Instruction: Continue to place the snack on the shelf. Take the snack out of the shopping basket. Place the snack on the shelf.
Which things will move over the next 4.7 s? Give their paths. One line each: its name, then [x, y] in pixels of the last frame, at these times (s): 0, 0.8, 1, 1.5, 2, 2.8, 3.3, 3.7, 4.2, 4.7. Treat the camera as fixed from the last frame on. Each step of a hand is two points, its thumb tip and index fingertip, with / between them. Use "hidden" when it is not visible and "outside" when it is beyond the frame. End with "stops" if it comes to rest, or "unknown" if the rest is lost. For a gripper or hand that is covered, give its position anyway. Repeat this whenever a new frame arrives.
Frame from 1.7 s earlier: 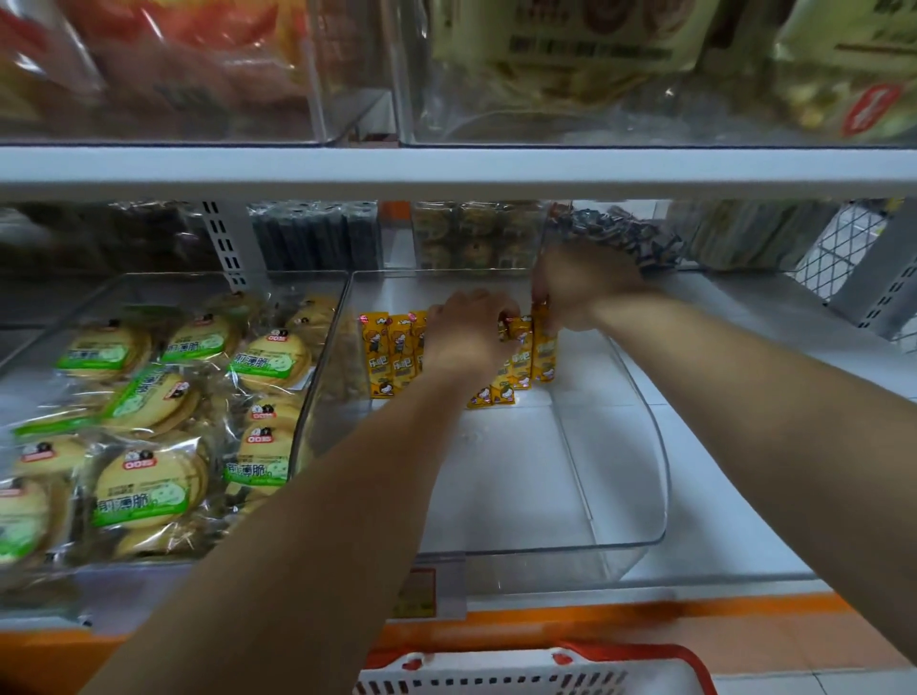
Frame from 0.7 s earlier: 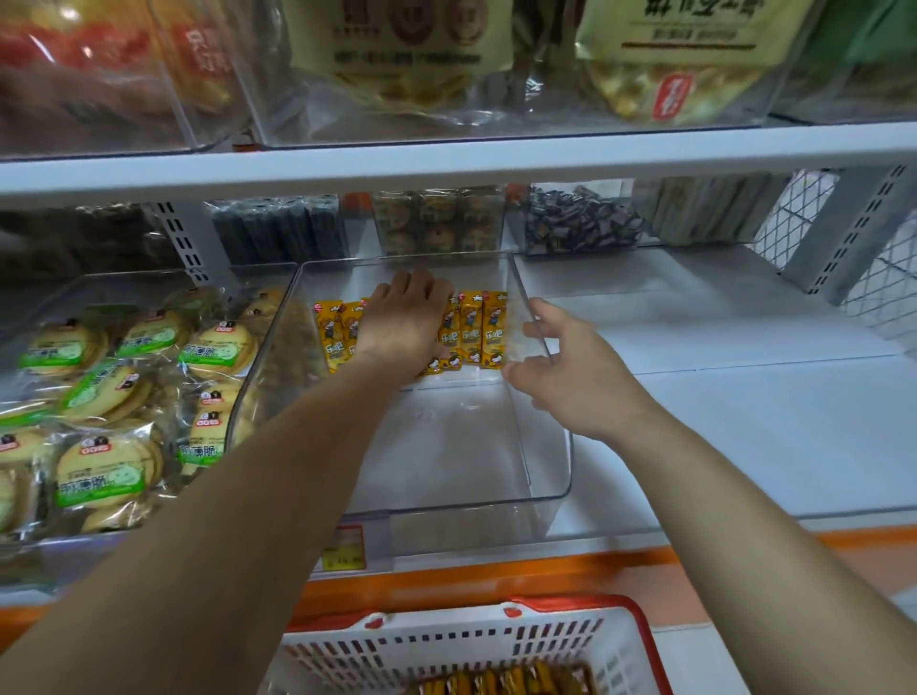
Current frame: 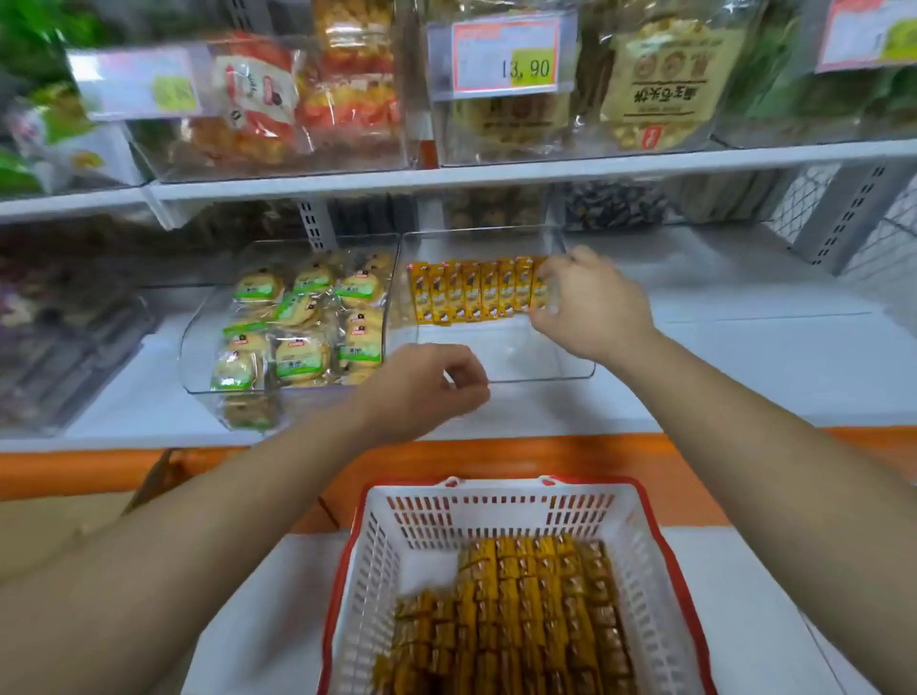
yellow snack pack: hidden hidden hidden [465, 601] [467, 590] [499, 524] [527, 499] [501, 458] [433, 300] [427, 298]
yellow snack pack: hidden hidden hidden [454, 611] [455, 597] [469, 541] [461, 515] [406, 449] [346, 379] [355, 380]
yellow snack pack: hidden hidden hidden [427, 584] [431, 584] [426, 536] [412, 489] [352, 427] [300, 361] [306, 358]
left hand: [483, 394]/[480, 391] [452, 595]/[431, 581] [466, 620]/[443, 600] [446, 594]/[435, 568] [447, 615]/[434, 566] [470, 516]/[468, 510] [474, 495]/[457, 459] [410, 408]/[397, 406] [340, 340]/[326, 337] [345, 342]/[332, 336]
right hand: [530, 311]/[540, 279] [455, 623]/[459, 584] [454, 628]/[460, 600] [451, 624]/[455, 571] [451, 612]/[457, 564] [489, 483]/[466, 504] [529, 439]/[479, 469] [491, 444]/[476, 442] [428, 308]/[437, 276] [422, 296]/[427, 271]

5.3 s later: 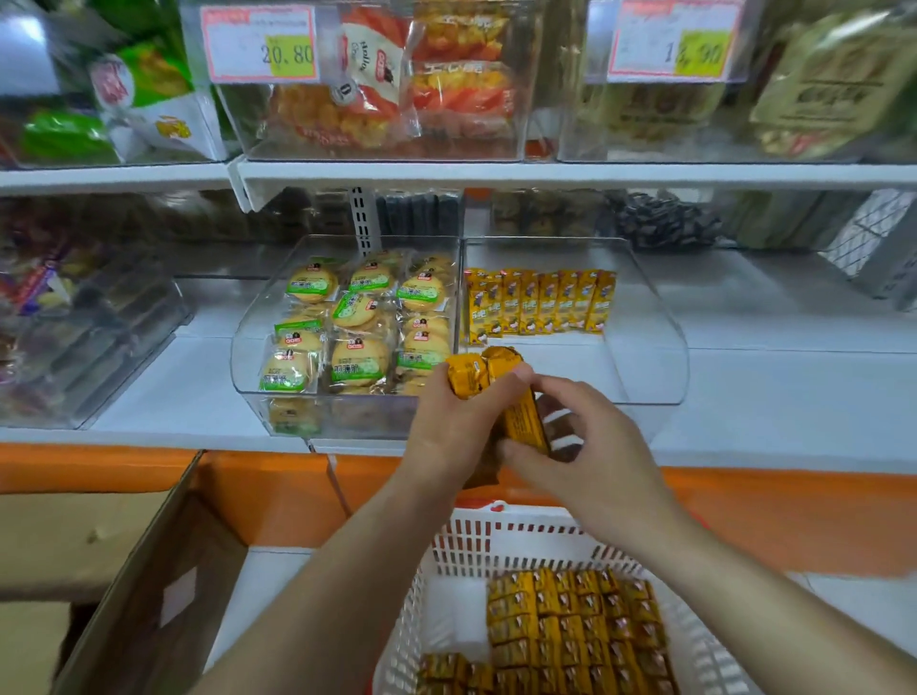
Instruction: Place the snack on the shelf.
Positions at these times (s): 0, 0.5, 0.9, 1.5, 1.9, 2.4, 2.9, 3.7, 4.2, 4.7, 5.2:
yellow snack pack: [516, 401] [574, 404] [533, 324] [498, 311] stops
yellow snack pack: [467, 381] [524, 408] [452, 378] [438, 376] [460, 385] [555, 405] [540, 421] [523, 309] [516, 313] stops
yellow snack pack: hidden [484, 395] [414, 366] [404, 362] [423, 369] [486, 430] [461, 408] [432, 389] [444, 388] [536, 418] [568, 421]
left hand: [524, 365]/[507, 375] [539, 381]/[531, 371] [461, 360]/[445, 345] [446, 359]/[430, 348] [471, 367]/[452, 352] [534, 393]/[522, 379] [504, 389]/[494, 371] [459, 364]/[454, 355] [463, 369]/[453, 347] [578, 434]/[574, 408] [549, 438]/[545, 424]
right hand: [499, 439]/[505, 387] [590, 416]/[574, 390] [527, 324]/[556, 286] [489, 306]/[498, 276] [519, 348]/[513, 334] [560, 430]/[555, 383] [560, 417]/[544, 386] [516, 299]/[524, 275] [526, 305]/[534, 285] [564, 400]/[553, 416] [602, 411]/[581, 377]

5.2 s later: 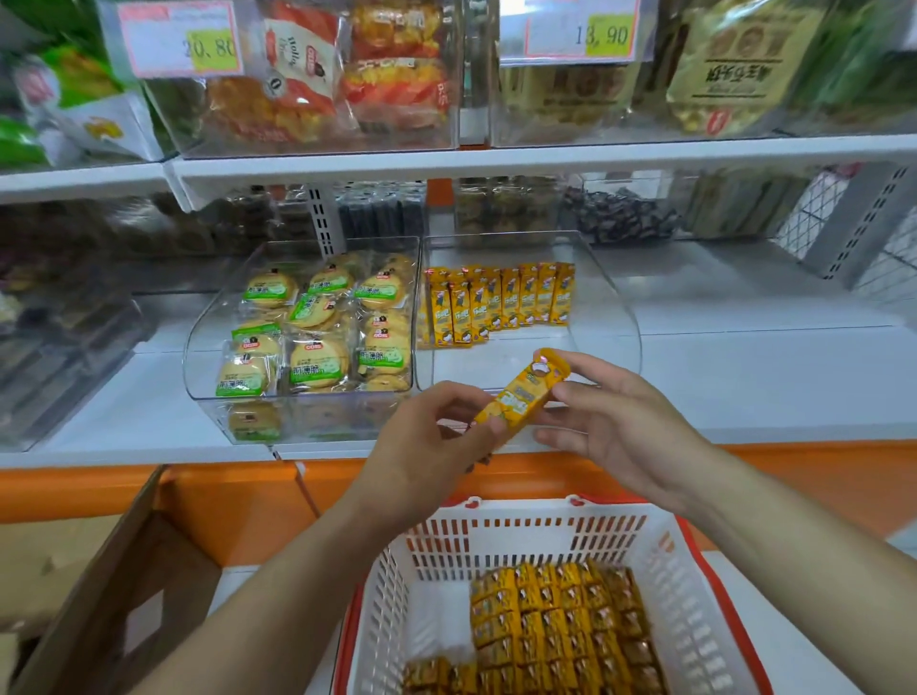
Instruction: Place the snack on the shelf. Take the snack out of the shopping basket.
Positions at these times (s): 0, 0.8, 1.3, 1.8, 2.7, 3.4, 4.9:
yellow snack pack: [519, 400] [487, 328] [499, 309] stops
yellow snack pack: hidden hidden hidden hidden hidden [489, 680] [561, 564]
yellow snack pack: hidden hidden hidden hidden hidden [450, 664] [467, 537]
left hand: [500, 417]/[496, 405] [428, 338]/[415, 315] [449, 376]/[413, 344] [438, 371]/[414, 331] [468, 650]/[442, 623] [460, 663]/[468, 651] [496, 516]/[471, 477]
right hand: [549, 387]/[530, 357] [487, 328]/[495, 278] [504, 304]/[495, 276] [500, 310]/[503, 289] [496, 630]/[494, 600] outside/[473, 668] [534, 506]/[519, 496]

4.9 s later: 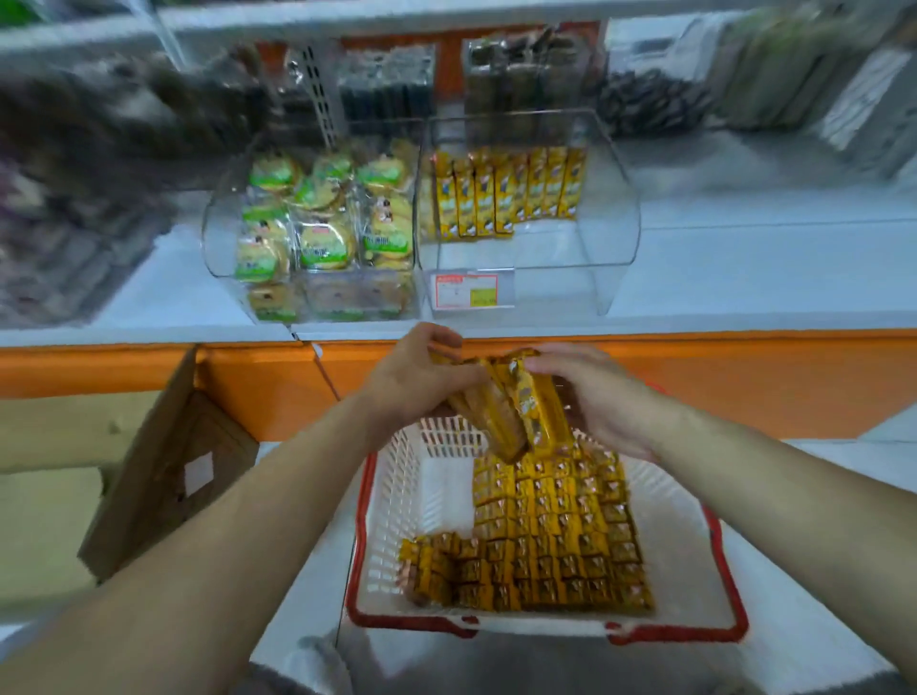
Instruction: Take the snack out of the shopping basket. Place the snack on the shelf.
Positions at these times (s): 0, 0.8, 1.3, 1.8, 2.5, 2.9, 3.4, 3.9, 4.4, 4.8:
yellow snack pack: [542, 408] [542, 353] [551, 331] [555, 261] [530, 185] [521, 190] stops
yellow snack pack: [499, 413] [509, 352] [499, 337] [415, 281] [391, 234] [403, 233] [465, 272] [504, 266] [509, 259] [557, 188]
yellow snack pack: hidden hidden [478, 331] [398, 289] hidden hidden hidden [471, 285] [472, 269] [449, 245]
yellow snack pack: [461, 390] [461, 305] [455, 291] [378, 242] [356, 201] [369, 201] [426, 245] [443, 278] [434, 279] [415, 259]
left hand: [488, 372]/[467, 342] [503, 274]/[474, 278] [526, 272]/[479, 265] [446, 227]/[404, 207] [411, 186]/[378, 174] [422, 179]/[391, 174] [485, 211]/[447, 221] [480, 254]/[477, 255] [474, 248]/[471, 238] [452, 214]/[442, 219]
right hand: [522, 364]/[509, 357] [538, 293]/[505, 312] [566, 276]/[523, 303] [550, 263]/[572, 237] [534, 168]/[524, 146] [521, 173]/[532, 151] [453, 314]/[468, 262] [517, 287]/[483, 257] [510, 261]/[491, 265] [558, 195]/[546, 187]

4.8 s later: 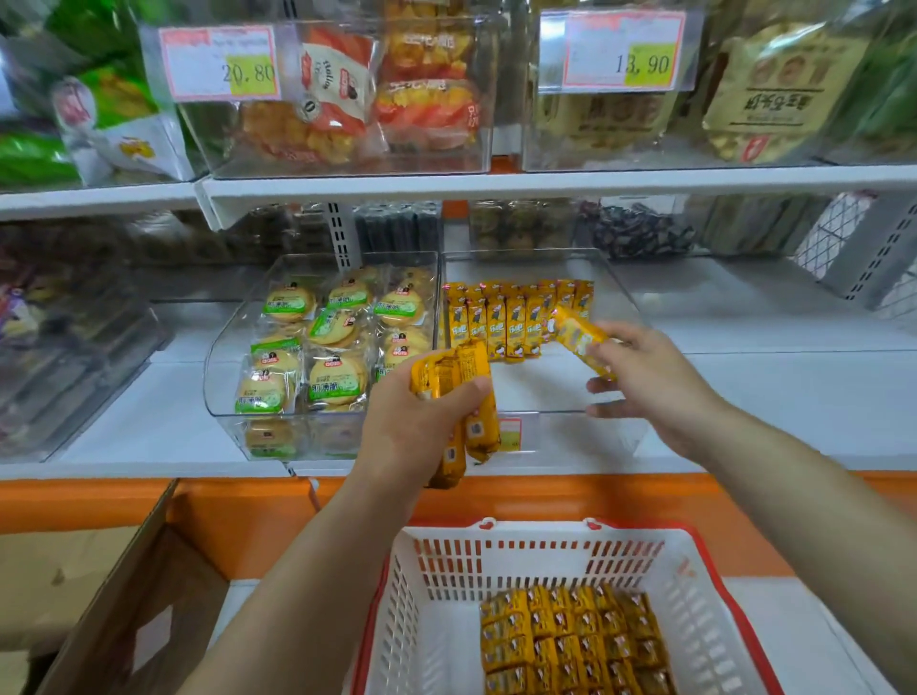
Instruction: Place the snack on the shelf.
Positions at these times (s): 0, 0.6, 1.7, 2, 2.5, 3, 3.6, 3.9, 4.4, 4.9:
yellow snack pack: [585, 341] [552, 317] [553, 317] [553, 317] [553, 317] [553, 317] [553, 317] [553, 317] [553, 317] hidden
yellow snack pack: [479, 401] [465, 371] [620, 488] [626, 457] [570, 483] [604, 367] [578, 311] [577, 316] [590, 319] [590, 319]
yellow snack pack: [441, 416] [432, 379] [551, 500] [527, 492] [506, 462] [488, 411] [480, 380] [486, 388] [537, 394] [564, 309]
left hand: [481, 370]/[471, 374] [466, 344]/[449, 334] [616, 455]/[601, 445] [608, 464]/[570, 425] [558, 411]/[547, 409] [507, 369]/[497, 348] [485, 349]/[477, 330] [484, 358]/[470, 337] [530, 368]/[529, 333] [563, 297]/[559, 273]
right hand: [583, 344]/[570, 336] [564, 304]/[553, 290] [621, 417]/[620, 434] [634, 385]/[641, 424] [564, 470]/[551, 424] [602, 366]/[614, 316] [587, 304]/[580, 289] [592, 298]/[589, 284] [616, 349]/[632, 310] [610, 351]/[639, 302]

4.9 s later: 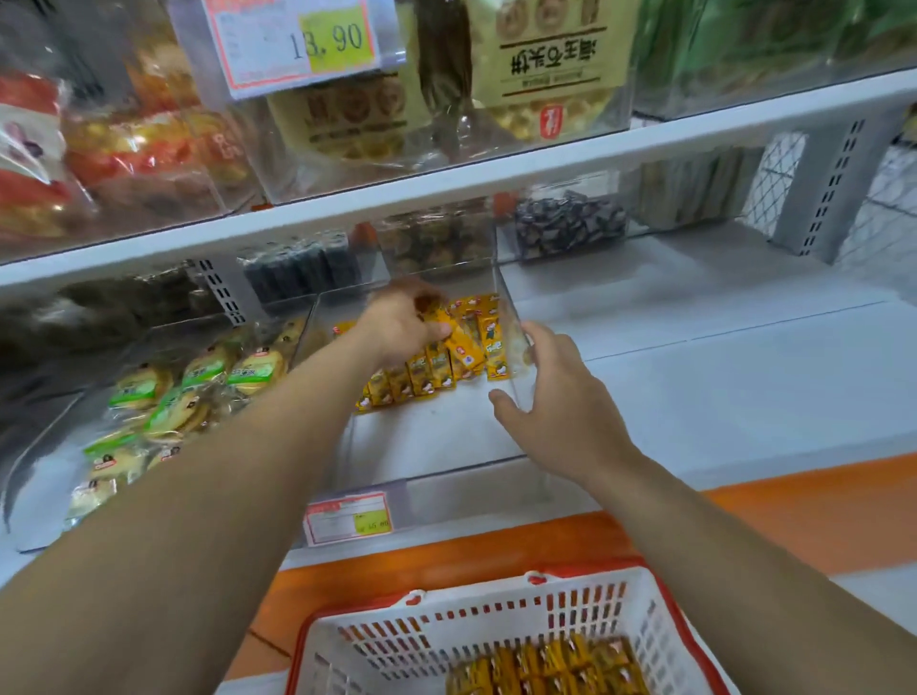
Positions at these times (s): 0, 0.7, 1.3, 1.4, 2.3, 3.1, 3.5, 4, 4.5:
yellow snack pack: [456, 338] [470, 344] [450, 343] [446, 347] [457, 342] [474, 346] stops
left hand: [448, 326]/[445, 298] [473, 336]/[473, 300] [424, 360]/[424, 315] [420, 376]/[412, 330] [458, 346]/[455, 298] [476, 338]/[476, 304] [477, 342]/[475, 317] [480, 335]/[472, 302] [484, 355]/[481, 287]
right hand: [494, 387]/[522, 321] [496, 393]/[519, 322] [479, 382]/[503, 319] [475, 364]/[487, 324] [500, 365]/[531, 309] [496, 371]/[515, 317] [495, 372]/[516, 315] stops

